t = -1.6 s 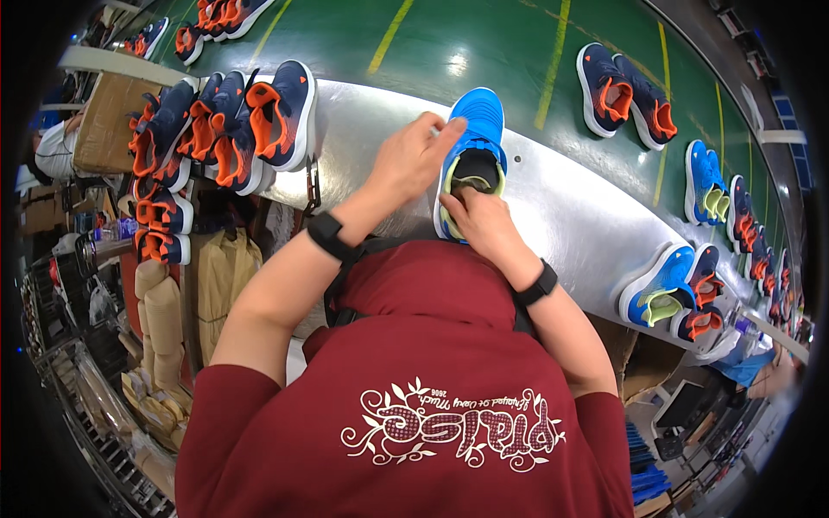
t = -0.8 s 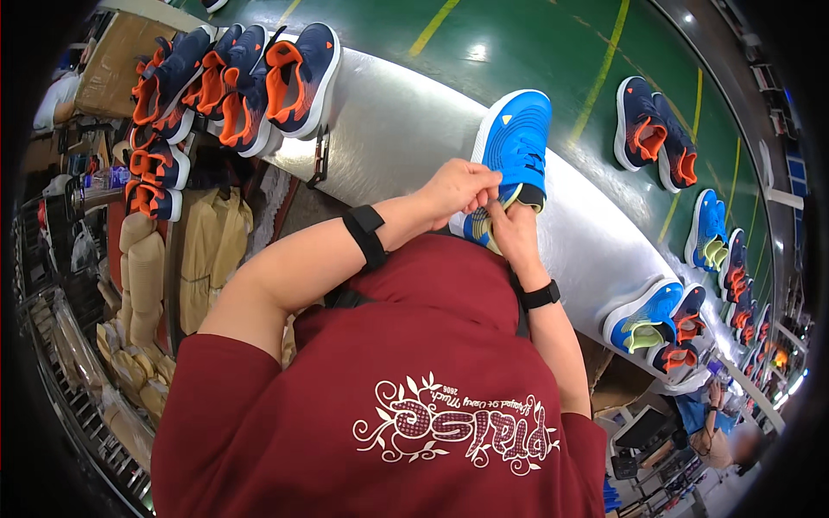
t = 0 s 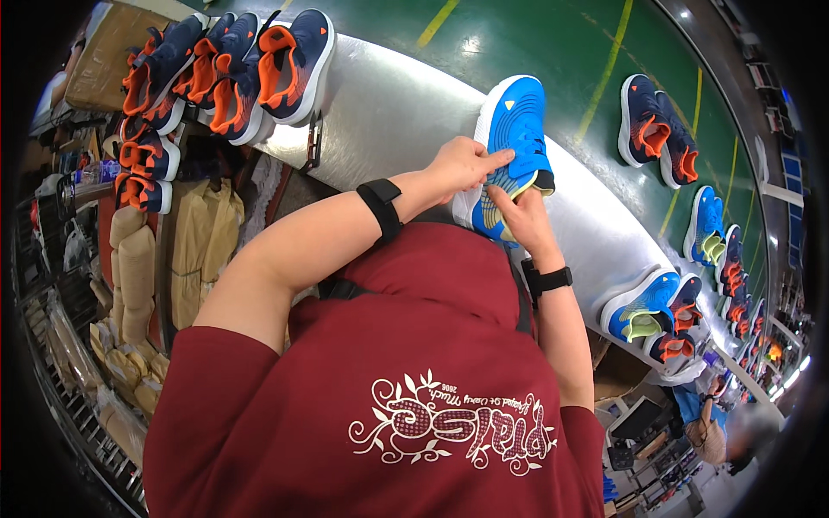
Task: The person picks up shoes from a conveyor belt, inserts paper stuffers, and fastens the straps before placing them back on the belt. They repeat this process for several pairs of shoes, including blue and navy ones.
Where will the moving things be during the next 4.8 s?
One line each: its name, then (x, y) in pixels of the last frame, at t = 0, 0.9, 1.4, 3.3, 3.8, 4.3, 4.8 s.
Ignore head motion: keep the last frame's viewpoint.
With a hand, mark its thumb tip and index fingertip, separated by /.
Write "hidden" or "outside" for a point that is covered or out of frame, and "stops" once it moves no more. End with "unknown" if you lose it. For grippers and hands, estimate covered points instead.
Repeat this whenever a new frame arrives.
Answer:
bright blue sneaker with lime lining: (509, 155) (523, 162) (522, 153) (522, 153) (522, 153) (522, 153) (496, 135)
bright blue sneaker with lime lining: (640, 306) (644, 309) (590, 198) (554, 189) (550, 190) (548, 186) (536, 166)
left hand: (513, 153)/(487, 176) (522, 197)/(554, 163) (596, 251)/(625, 250) (557, 231)/(573, 226) (558, 227)/(574, 227) (559, 237)/(581, 230) (504, 252)/(534, 215)
right hand: (492, 190)/(491, 183) (643, 340)/(656, 345) (582, 242)/(606, 220) (584, 223)/(580, 242) (568, 226)/(572, 247) (558, 235)/(572, 216) (554, 215)/(566, 201)

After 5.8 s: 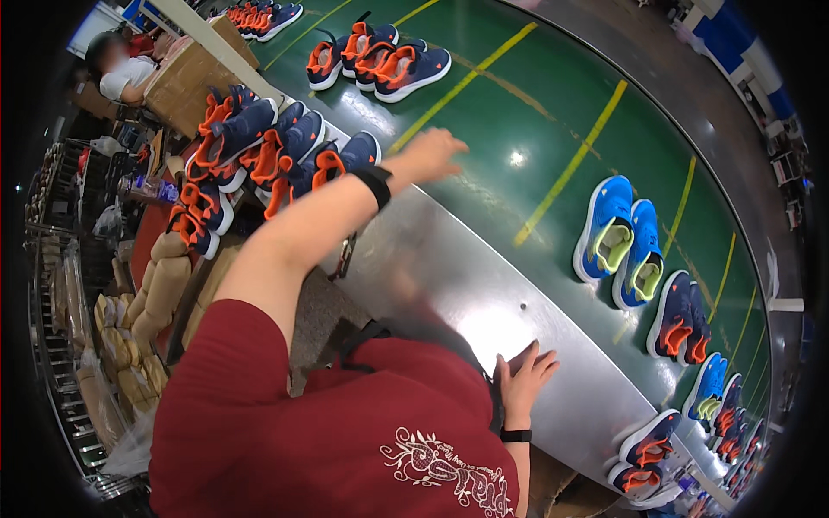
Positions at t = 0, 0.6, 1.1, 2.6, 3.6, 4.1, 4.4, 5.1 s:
navy sneaker with orange lining: (412, 73) (410, 74) (464, 209) (479, 303) stops
navy sneaker with orange lining: (381, 63) (378, 59) (406, 190) (429, 274) stops
left hand: (454, 171)/(462, 149) (388, 106)/(385, 90) (469, 247)/(458, 235) (465, 331)/(479, 323) (458, 325)/(472, 320) stops
right hand: (502, 363)/(539, 345) (496, 372)/(540, 349) (506, 358)/(543, 336) (469, 338)/(496, 315) (491, 317)/(483, 334) (487, 317)/(473, 330) (464, 333)/(491, 316) (507, 283)/(501, 302)

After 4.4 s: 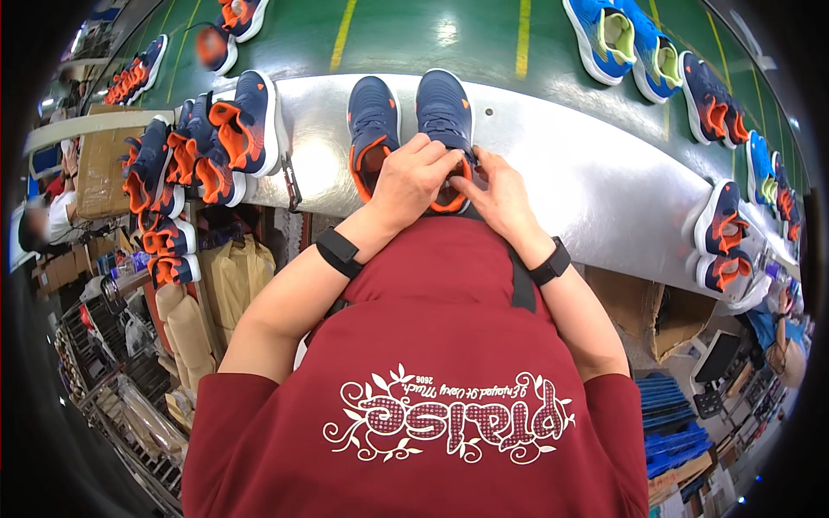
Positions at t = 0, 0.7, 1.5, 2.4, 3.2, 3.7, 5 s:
navy sneaker with orange lining: (446, 136) (445, 135) (449, 136) (505, 111) (490, 109) stops
navy sneaker with orange lining: (373, 136) (373, 136) (373, 136) (373, 146) (384, 146) (389, 143) (398, 133)
left hand: (444, 169)/(456, 151) (443, 170)/(456, 156) (448, 164)/(460, 155) (378, 162)/(358, 130) (388, 142)/(393, 132) (395, 163)/(400, 156) (378, 123)/(377, 143)
right hand: (457, 178)/(476, 146) (464, 93)/(471, 117) (477, 149)/(481, 175) (526, 132)/(534, 124) (416, 90)/(435, 95) (417, 117)/(435, 137) (388, 176)/(414, 182)

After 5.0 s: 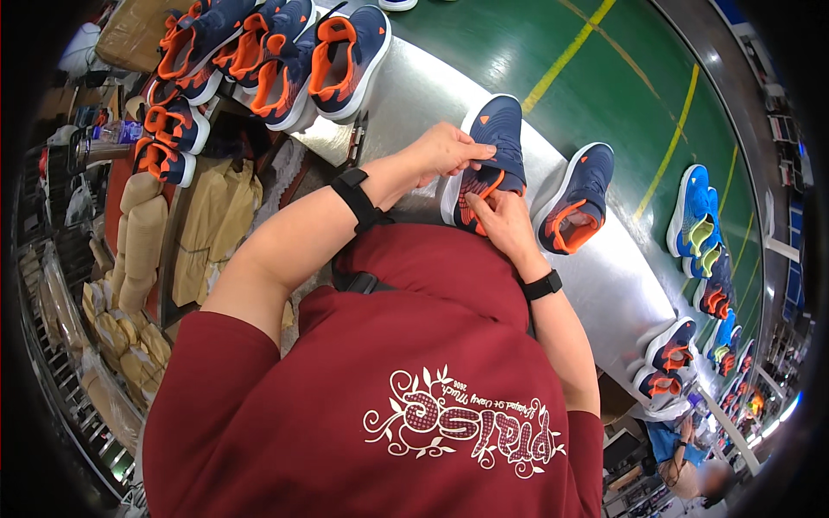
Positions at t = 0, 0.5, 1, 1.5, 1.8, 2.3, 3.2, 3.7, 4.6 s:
navy sneaker with orange lining: (575, 198) (575, 198) (583, 199) (571, 190) (632, 143) (645, 141) stops
navy sneaker with orange lining: (490, 163) (487, 158) (522, 175) (595, 193) (668, 159) (696, 188) stops
navy sneaker with orange lining: outside outside outside outside outside outside (558, 122) (557, 191) (559, 211)
navy sneaker with orange lining: outside outside outside outside outside outside (485, 94) (462, 141) (462, 141)
left hand: (494, 151)/(479, 165) (486, 168)/(449, 194) (478, 225)/(496, 192) (535, 242)/(545, 215) (617, 177)/(623, 145) (556, 109)/(575, 83) (499, 159)/(491, 142) (529, 237)/(526, 222) (549, 223)/(555, 215)
right hand: (468, 198)/(481, 214) (465, 196)/(476, 211) (591, 215)/(589, 208) (591, 240)/(607, 233) (585, 240)/(603, 231) (609, 264)/(620, 253) (607, 258)/(621, 246) (580, 246)/(597, 228) (531, 236)/(552, 210)

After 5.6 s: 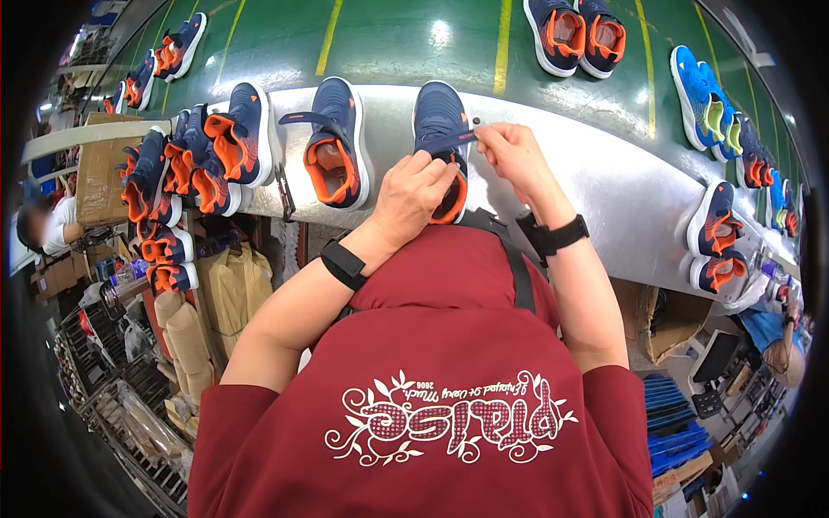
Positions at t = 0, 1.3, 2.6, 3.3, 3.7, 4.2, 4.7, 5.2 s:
navy sneaker with orange lining: (442, 149) (445, 149) (504, 128) stops
navy sneaker with orange lining: (337, 142) (337, 142) (369, 147) (365, 147) (385, 144) (393, 143) (393, 143) (373, 151)
left hand: (441, 184)/(454, 166) (366, 187)/(349, 161) (396, 169)/(393, 165) (317, 122)/(320, 128) (370, 139)/(375, 149) (378, 143)/(384, 152) (380, 153)/(367, 158) (368, 180)/(351, 152)
right hand: (476, 126)/(480, 151) (476, 180)/(481, 183) (408, 166)/(403, 149) (361, 191)/(382, 180) (382, 180)/(408, 190) (386, 180)/(413, 189) (372, 182)/(399, 189) (421, 160)/(422, 153)

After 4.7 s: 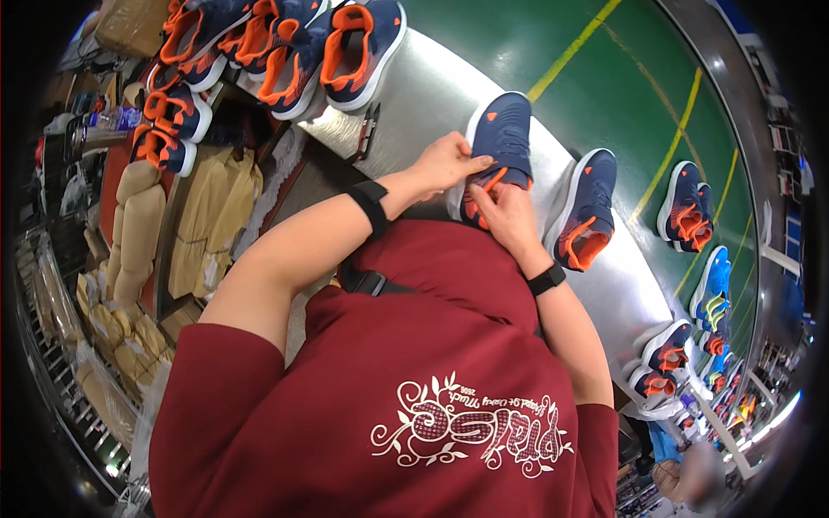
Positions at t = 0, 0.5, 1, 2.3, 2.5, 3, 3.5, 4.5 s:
navy sneaker with orange lining: (496, 159) (471, 153) (534, 182) (660, 149) stops
navy sneaker with orange lining: outside outside outside outside outside outside outside (581, 205)
navy sneaker with orange lining: outside outside outside outside outside outside outside (509, 167)
left hand: (486, 162)/(466, 156) (466, 181)/(468, 145) (532, 207)/(544, 172) (586, 161)/(602, 140) (509, 26)/(517, 4) outside outside (532, 272)/(552, 251)
right hand: (472, 187)/(486, 205) (544, 207)/(544, 200) (604, 244)/(622, 241) (618, 271)/(635, 266) (620, 275)/(638, 271) (545, 245)/(583, 246) (541, 235)/(578, 238) (548, 225)/(574, 205)

